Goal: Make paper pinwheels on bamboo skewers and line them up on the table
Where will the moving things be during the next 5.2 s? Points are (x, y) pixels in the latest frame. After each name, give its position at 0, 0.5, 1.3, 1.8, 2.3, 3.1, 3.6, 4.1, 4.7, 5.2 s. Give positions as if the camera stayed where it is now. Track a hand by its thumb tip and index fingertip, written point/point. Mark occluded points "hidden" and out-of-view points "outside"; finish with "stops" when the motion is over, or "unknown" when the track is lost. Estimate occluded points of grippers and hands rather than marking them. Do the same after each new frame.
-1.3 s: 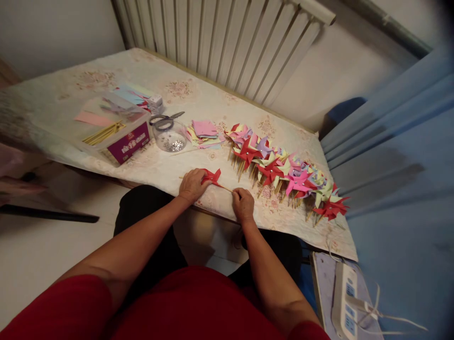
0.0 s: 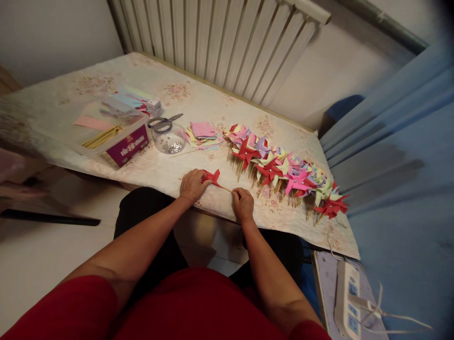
red paper pinwheel on a skewer: (210, 177) (210, 177) (210, 177) (210, 178) (211, 177) (210, 179) (208, 180) (207, 174) (218, 172) (231, 183)
bare bamboo skewer: (226, 188) (226, 189) (226, 189) (227, 189) (227, 190) (227, 190) (233, 194) (238, 188) (229, 184) hidden
left hand: (211, 180)/(206, 180) (211, 181)/(207, 179) (212, 182)/(210, 178) (212, 183)/(211, 179) (213, 184)/(212, 182) (213, 186)/(211, 176) (192, 180)/(192, 180) (189, 181)/(191, 183) (208, 191)/(205, 192) (220, 204)/(214, 205)
right hand: (235, 192)/(231, 194) (235, 192)/(232, 195) (236, 192)/(232, 195) (236, 192)/(232, 195) (236, 193)/(232, 195) (236, 193)/(232, 196) (244, 199)/(241, 201) (249, 199)/(246, 199) (232, 187)/(231, 184) (232, 184)/(234, 184)

